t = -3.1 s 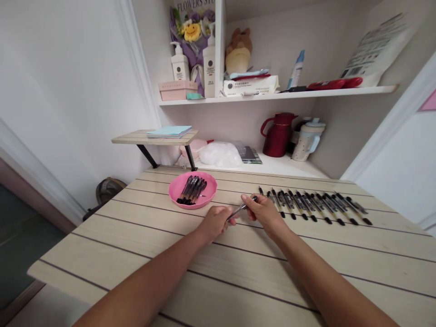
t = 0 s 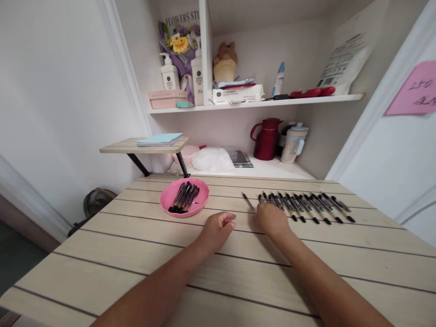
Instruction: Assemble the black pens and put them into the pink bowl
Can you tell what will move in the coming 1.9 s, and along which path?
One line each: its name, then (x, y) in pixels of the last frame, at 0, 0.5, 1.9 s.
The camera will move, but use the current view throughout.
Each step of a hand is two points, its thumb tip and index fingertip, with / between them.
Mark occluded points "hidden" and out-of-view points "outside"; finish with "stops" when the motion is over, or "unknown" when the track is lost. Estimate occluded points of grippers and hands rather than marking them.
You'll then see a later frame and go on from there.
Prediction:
black pen: (250, 203) (224, 219) (232, 220)
left hand: (233, 224)/(236, 219) (228, 219)/(227, 222) (234, 224)/(235, 228)
right hand: (256, 215)/(257, 215) (256, 203)/(257, 204) (251, 195)/(248, 196)

